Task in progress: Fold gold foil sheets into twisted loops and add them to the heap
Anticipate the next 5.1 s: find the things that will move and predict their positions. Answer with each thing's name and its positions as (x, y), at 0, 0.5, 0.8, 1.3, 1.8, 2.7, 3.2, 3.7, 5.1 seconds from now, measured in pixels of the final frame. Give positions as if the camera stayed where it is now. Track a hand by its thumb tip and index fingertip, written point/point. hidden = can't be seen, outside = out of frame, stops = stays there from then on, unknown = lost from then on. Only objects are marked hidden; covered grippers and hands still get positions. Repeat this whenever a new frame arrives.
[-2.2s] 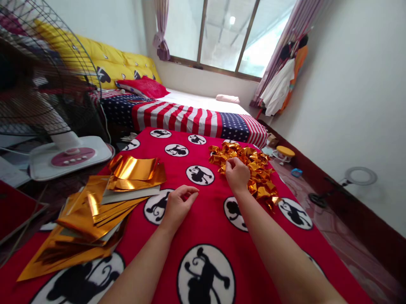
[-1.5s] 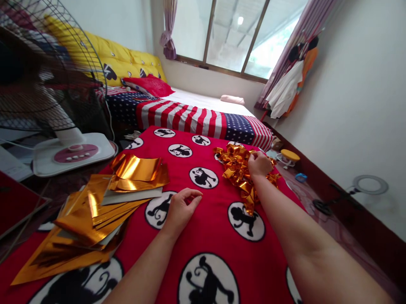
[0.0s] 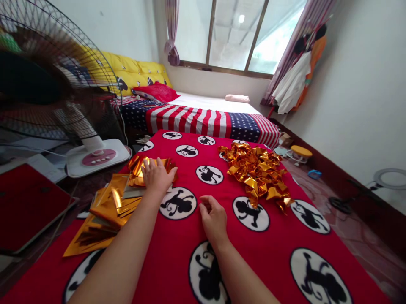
gold foil sheet with white back: (154, 166) (153, 167) (153, 166) (186, 158) (213, 188) (208, 188) (207, 191) (207, 193) (208, 199)
left hand: (174, 168)/(157, 159) (164, 170)/(160, 173) (162, 166)/(156, 172) (201, 169)/(194, 167) (221, 209)/(217, 205) (205, 198)/(205, 196) (203, 197)/(200, 202) (204, 194)/(200, 183) (201, 193)/(199, 197)
right hand: (202, 205)/(199, 200) (203, 206)/(198, 201) (203, 206)/(199, 201) (215, 199)/(231, 185) (224, 197)/(222, 189) (216, 194)/(216, 198) (213, 195)/(218, 193) (218, 193)/(214, 196) (216, 195)/(215, 198)

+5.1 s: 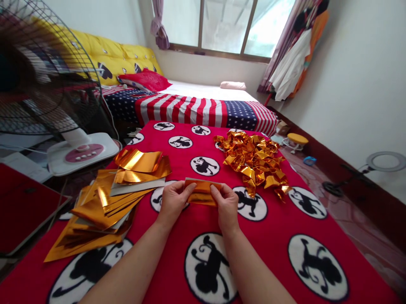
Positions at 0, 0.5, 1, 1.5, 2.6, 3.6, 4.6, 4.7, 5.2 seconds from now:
left hand: (196, 185)/(195, 190) (196, 185)/(194, 192) (196, 185)/(193, 192) (195, 184)/(192, 194) (195, 190)/(190, 189) (192, 190)/(196, 192) (230, 223)/(228, 192) (226, 220)/(223, 190) (199, 200)/(200, 184)
right hand: (212, 187)/(211, 190) (213, 187)/(211, 190) (214, 187)/(212, 190) (214, 186)/(213, 191) (210, 189)/(211, 194) (168, 198)/(189, 175) (204, 214)/(203, 192) (204, 215)/(206, 191) (199, 208)/(207, 186)

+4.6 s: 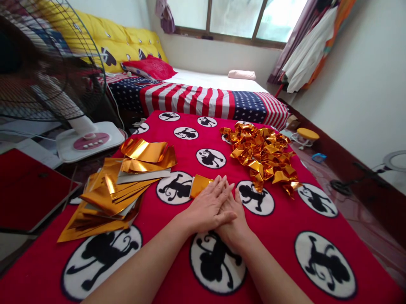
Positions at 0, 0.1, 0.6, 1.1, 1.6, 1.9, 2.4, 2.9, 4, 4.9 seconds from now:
gold foil sheet with white back: (203, 187) (202, 186) (208, 190) (208, 188) (207, 187) (210, 186) (210, 182) (209, 186) (209, 169) (211, 169)
left hand: (237, 217)/(235, 186) (232, 213)/(230, 183) (204, 192)/(206, 176) (204, 192)/(206, 176) (205, 191)/(198, 162) (205, 186)/(199, 163) (205, 182)/(203, 178) (203, 177)/(200, 180) (206, 180)/(202, 188) (212, 184)/(209, 184)
right hand: (209, 206)/(209, 184) (209, 207)/(211, 183) (204, 199)/(214, 178) (206, 192)/(216, 176) (216, 189)/(226, 171) (220, 185)/(227, 170) (224, 179)/(223, 179) (223, 180)/(222, 181) (229, 179)/(226, 177) (220, 181)/(219, 189)

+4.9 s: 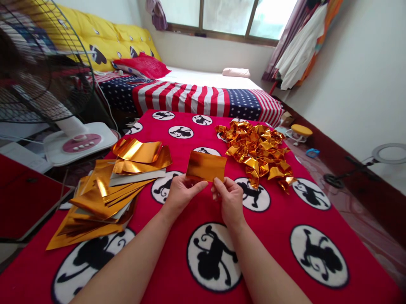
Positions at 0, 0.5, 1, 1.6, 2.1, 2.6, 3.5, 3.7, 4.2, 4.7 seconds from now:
gold foil sheet with white back: (206, 167) (203, 171) (214, 166) (214, 174) (210, 173) (207, 185) (205, 183) (205, 182) (205, 171) (205, 176)
left hand: (207, 183)/(205, 183) (205, 182)/(203, 184) (193, 172)/(195, 182) (209, 181)/(202, 192) (204, 179)/(200, 189) (204, 179)/(202, 182) (197, 172)/(199, 173) (197, 173)/(200, 173) (180, 168)/(185, 163) (188, 186)/(203, 178)
right hand: (216, 179)/(215, 188) (214, 180)/(214, 189) (223, 178)/(222, 187) (210, 181)/(211, 194) (216, 180)/(216, 186) (214, 181)/(211, 179) (222, 178)/(224, 172) (221, 179)/(222, 174) (222, 181)/(223, 179) (224, 191)/(214, 186)

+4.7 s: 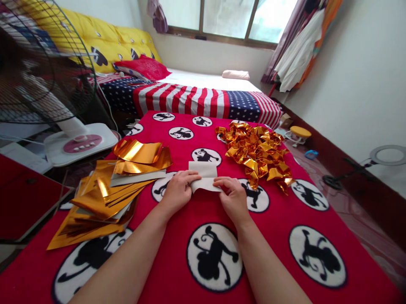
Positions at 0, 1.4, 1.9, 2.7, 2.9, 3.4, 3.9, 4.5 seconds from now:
gold foil sheet with white back: (205, 177) (204, 185) (204, 186) (204, 186) (204, 186) (203, 187) (203, 188) (205, 181)
left hand: (188, 187)/(203, 179) (196, 189)/(194, 194) (193, 195)/(190, 193) (192, 190)/(191, 190) (191, 190)/(191, 191) (191, 192)/(190, 193) (191, 193)/(190, 186) (195, 190)/(190, 181)
right hand: (223, 192)/(214, 187) (214, 192)/(217, 197) (213, 197)/(218, 200) (214, 195)/(217, 200) (215, 193)/(218, 200) (215, 195)/(218, 199) (215, 196)/(220, 193) (213, 191)/(215, 192)

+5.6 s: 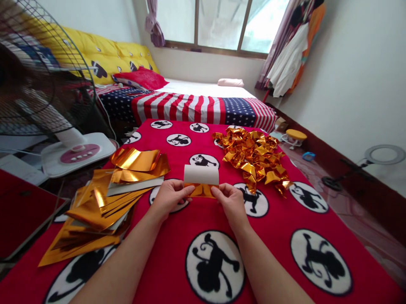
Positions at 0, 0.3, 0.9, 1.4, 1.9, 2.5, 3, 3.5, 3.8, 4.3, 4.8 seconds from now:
gold foil sheet with white back: (201, 181) (201, 182) (201, 181) (202, 181) (202, 181) (203, 181) (207, 188) stops
left hand: (197, 188)/(194, 190) (198, 189)/(194, 190) (198, 191)/(195, 188) (196, 187)/(194, 188) (197, 187)/(194, 188) (196, 187)/(193, 191) (198, 192)/(194, 199) (196, 191)/(193, 186) (198, 193)/(202, 195) stops
right hand: (213, 187)/(215, 194) (212, 189)/(215, 194) (210, 192)/(214, 195) (211, 191)/(214, 195) (212, 189)/(214, 195) (216, 187)/(217, 196) (220, 190)/(220, 195) (219, 192)/(220, 197) (222, 192)/(223, 195) (210, 191)/(214, 179) (189, 215)/(202, 185)

